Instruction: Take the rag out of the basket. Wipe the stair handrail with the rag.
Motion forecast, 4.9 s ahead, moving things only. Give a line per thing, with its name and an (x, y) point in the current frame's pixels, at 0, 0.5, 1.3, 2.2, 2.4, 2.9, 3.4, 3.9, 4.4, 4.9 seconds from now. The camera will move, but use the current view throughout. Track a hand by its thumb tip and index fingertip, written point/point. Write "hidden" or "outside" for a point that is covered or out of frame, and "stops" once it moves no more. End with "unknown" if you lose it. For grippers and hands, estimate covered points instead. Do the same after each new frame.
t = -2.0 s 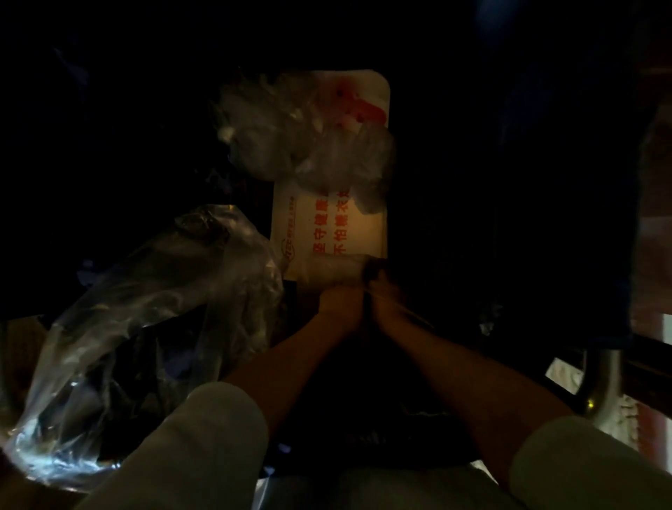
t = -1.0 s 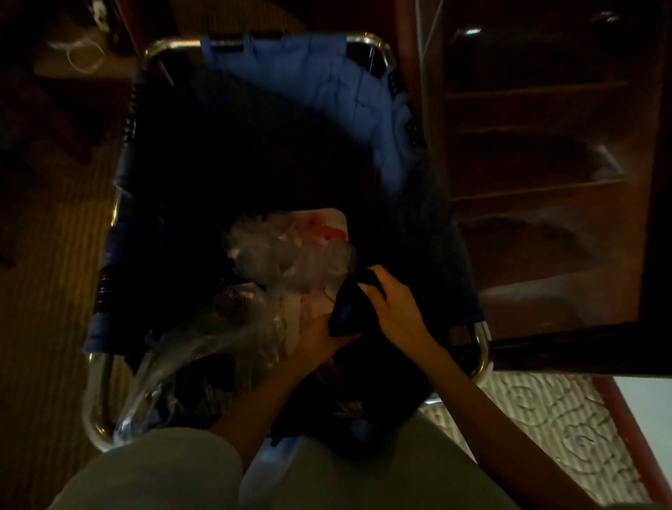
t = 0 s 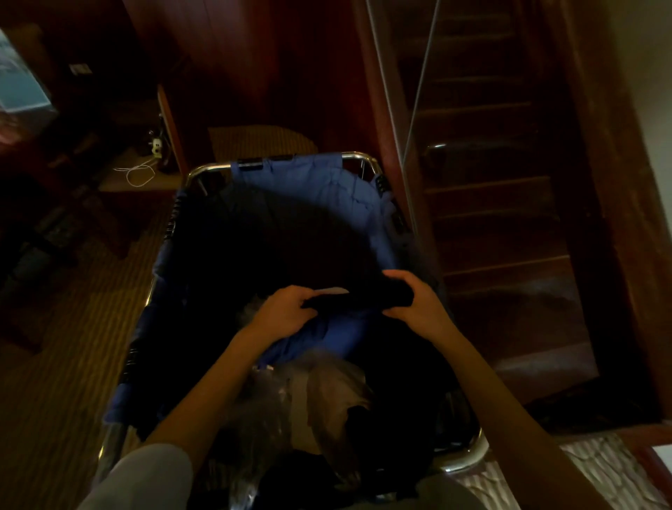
dark blue rag: (341, 321) (352, 304) (377, 378) outside outside outside outside outside outside outside
left hand: (312, 310)/(322, 300) (295, 280)/(304, 264) (276, 346)/(304, 332) outside outside outside outside outside (653, 424)/(611, 384) (630, 430)/(582, 394)
right hand: (385, 313)/(386, 275) (409, 293)/(412, 275) (442, 351)/(438, 333) outside outside outside outside outside (659, 397)/(650, 364) (640, 370)/(636, 350)

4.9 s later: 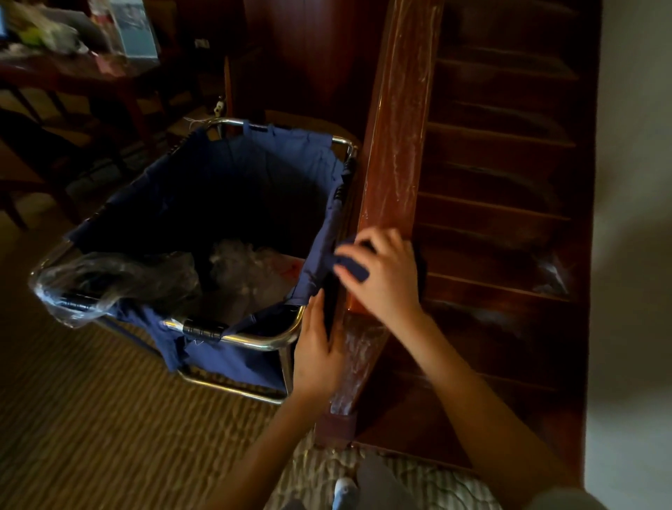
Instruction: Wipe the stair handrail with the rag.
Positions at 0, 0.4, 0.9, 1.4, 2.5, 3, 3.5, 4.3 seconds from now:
dark blue rag: (370, 267) (368, 271) (400, 258) (407, 283) (404, 292) (395, 342) (386, 396) (379, 354)
left hand: (337, 319)/(320, 287) (335, 305)/(324, 275) (356, 302)/(350, 267) (383, 306)/(384, 267) (377, 317)/(382, 279) unknown
right hand: (338, 261)/(341, 248) (342, 266)/(348, 255) (388, 253)/(399, 246) (404, 272)/(412, 266) (412, 271)/(412, 266) unknown

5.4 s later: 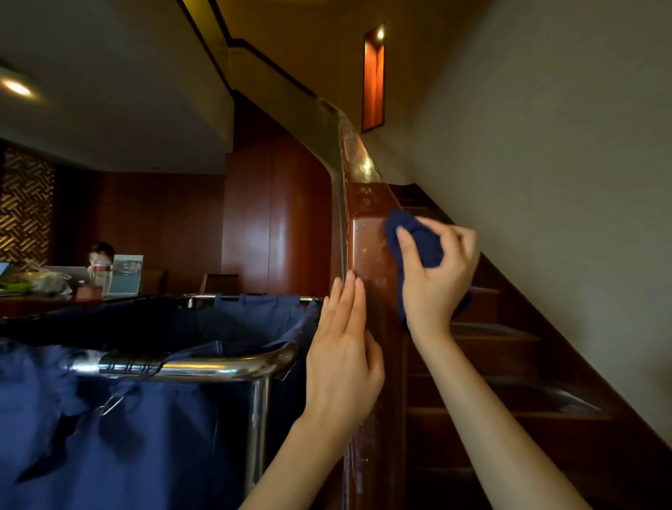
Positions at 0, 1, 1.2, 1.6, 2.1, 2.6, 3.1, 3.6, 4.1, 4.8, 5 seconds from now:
dark blue rag: (420, 252) (392, 300) (396, 417) (384, 368) (378, 386) (370, 386) (380, 395) (386, 370) (385, 479) outside outside
left hand: (364, 332)/(359, 275) outside/(361, 485) outside outside outside/(300, 477) outside/(328, 454) (303, 403)/(322, 347) (360, 408)/(360, 364) (357, 504)/(360, 471) outside outside
right hand: (399, 229)/(414, 222) (363, 285)/(372, 276) (363, 419)/(365, 403) (349, 362)/(353, 351) (336, 397)/(335, 380) (328, 401)/(321, 387) (343, 401)/(340, 384) (368, 406)/(378, 357) (373, 509)/(371, 476) outside outside

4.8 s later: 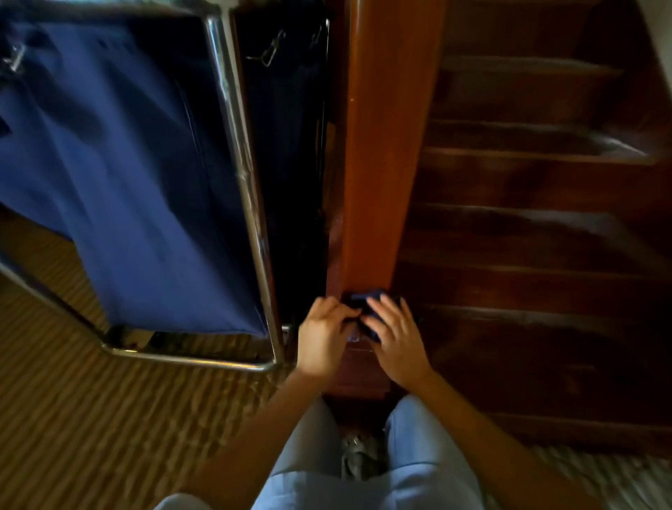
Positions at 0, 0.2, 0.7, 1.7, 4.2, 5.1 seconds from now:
dark blue rag: (365, 309) (366, 306) (356, 340) (378, 374) (384, 356) (383, 348)
left hand: (351, 325)/(353, 311) (344, 321)/(347, 309) (332, 359)/(336, 351) (367, 379)/(373, 366) unknown
right hand: (372, 328)/(365, 307) (369, 315)/(357, 305) (371, 355)/(347, 353) (401, 393)/(381, 373) (386, 339)/(390, 331) (392, 318)/(388, 326)

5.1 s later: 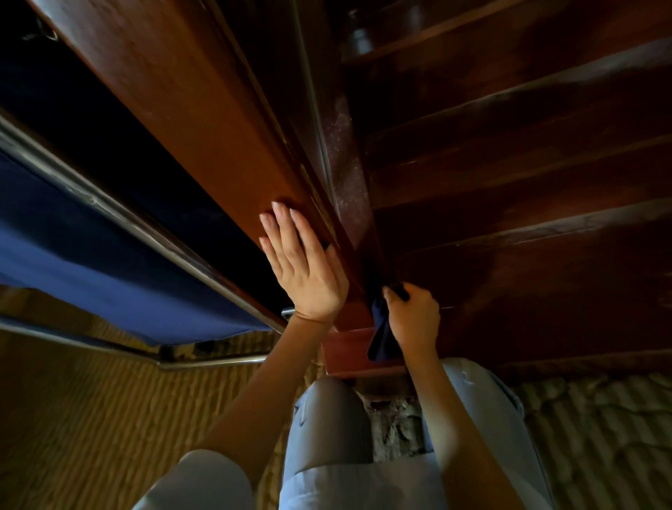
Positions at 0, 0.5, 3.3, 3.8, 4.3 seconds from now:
dark blue rag: (384, 324) (375, 309) (303, 124) outside outside
right hand: (387, 287)/(386, 296) (380, 273)/(381, 270) (284, 68)/(285, 62) outside outside

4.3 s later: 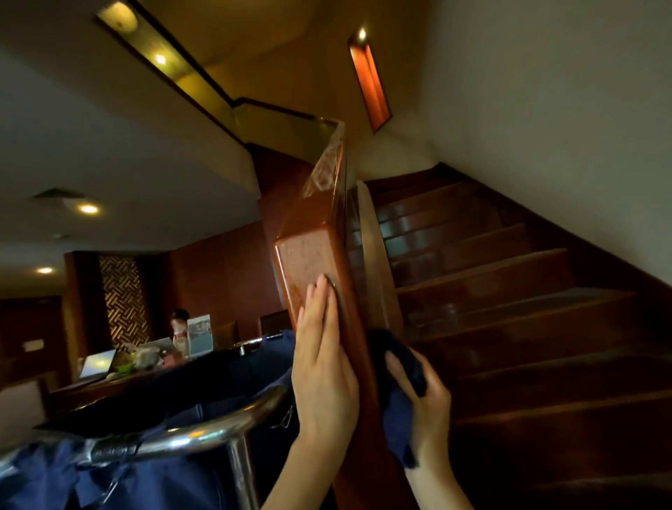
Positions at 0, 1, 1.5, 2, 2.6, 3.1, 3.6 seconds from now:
dark blue rag: (397, 391) (356, 322) (348, 388) (283, 431) (274, 266) (276, 267) (292, 287)
left hand: (328, 295)/(315, 257) (351, 346)/(328, 303) (289, 424)/(301, 392) (246, 420)/(266, 386) (271, 272)/(252, 246) (276, 268)/(261, 241) (287, 286)/(279, 259)
right hand: (392, 354)/(389, 342) (346, 319)/(348, 288) (364, 380)/(348, 381) (255, 380)/(272, 365) (290, 274)/(301, 235) (298, 274)/(301, 239) (303, 272)/(299, 240)

